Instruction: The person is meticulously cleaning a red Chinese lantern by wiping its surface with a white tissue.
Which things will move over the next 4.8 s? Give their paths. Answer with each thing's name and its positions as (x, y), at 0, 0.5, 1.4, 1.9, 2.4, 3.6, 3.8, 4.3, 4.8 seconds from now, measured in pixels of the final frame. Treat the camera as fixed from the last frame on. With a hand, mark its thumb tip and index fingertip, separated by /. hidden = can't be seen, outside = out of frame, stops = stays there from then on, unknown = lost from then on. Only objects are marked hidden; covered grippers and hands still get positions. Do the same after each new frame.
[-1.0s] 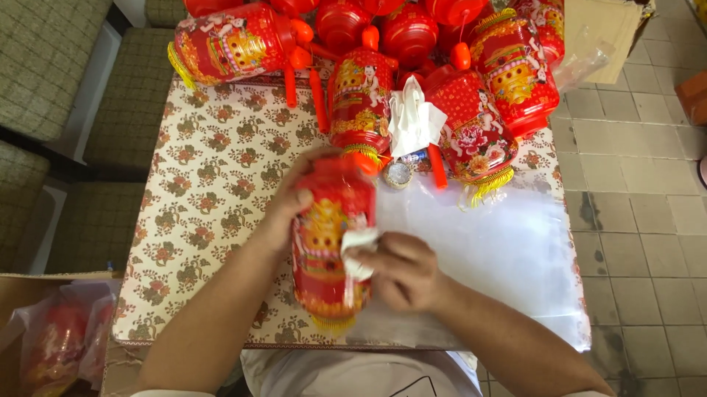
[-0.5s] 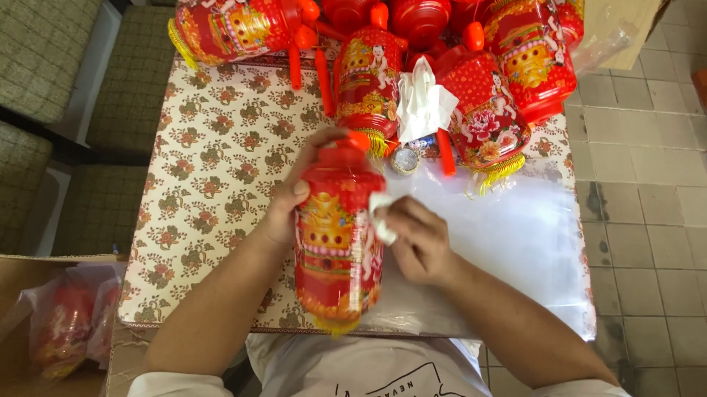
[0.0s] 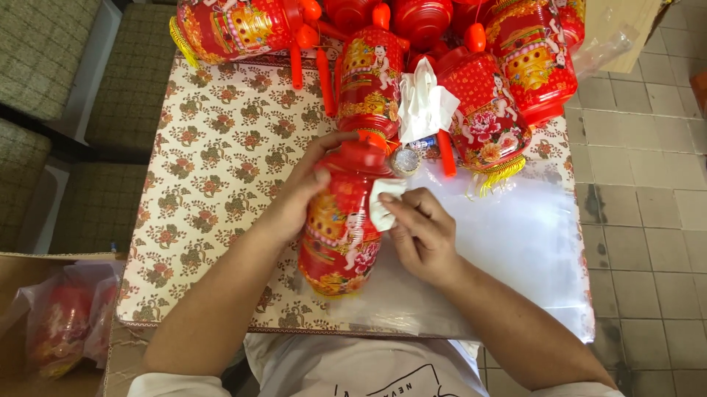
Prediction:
red Chinese lantern with yellow tassel: (344, 221) (340, 235) (325, 213) (339, 219) (340, 221) (348, 237) (349, 232) (348, 236) (341, 237)
folded white tissue: (384, 203) (392, 215) (376, 213) (389, 190) (387, 191) (377, 207) (373, 215) stops
left hand: (329, 174)/(359, 134) (323, 163)/(358, 148) (291, 139)/(339, 125) (302, 160)/(343, 121) (313, 156)/(350, 127) (355, 195)/(370, 155) (346, 181)/(364, 144) (349, 174)/(365, 151) (338, 168)/(359, 152)
right hand: (396, 217)/(384, 194) (406, 222)/(392, 212) (387, 231)/(374, 210) (398, 212)/(387, 185) (395, 214)/(391, 185) (390, 227)/(378, 208) (392, 235)/(375, 218) (390, 230)/(372, 214) (396, 232)/(375, 220)

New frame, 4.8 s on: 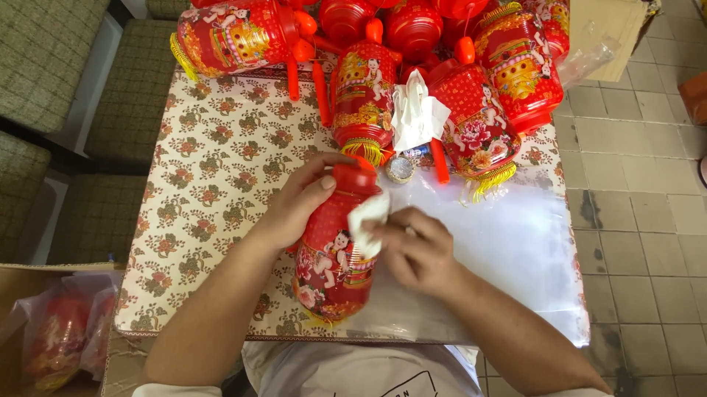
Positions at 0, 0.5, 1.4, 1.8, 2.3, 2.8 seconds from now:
folded white tissue: (368, 223) (366, 219) (388, 198) (391, 197) (338, 264) (351, 259)
left hand: (334, 176)/(355, 160) (304, 164)/(345, 148) (307, 145)/(340, 146) (323, 173)/(349, 152) (306, 177)/(345, 150) (305, 190)/(349, 162)
right hand: (391, 237)/(371, 226) (385, 234)/(368, 211) (394, 213)/(384, 204) (397, 207)/(389, 193) (358, 280)/(344, 271) (373, 267)/(356, 260)

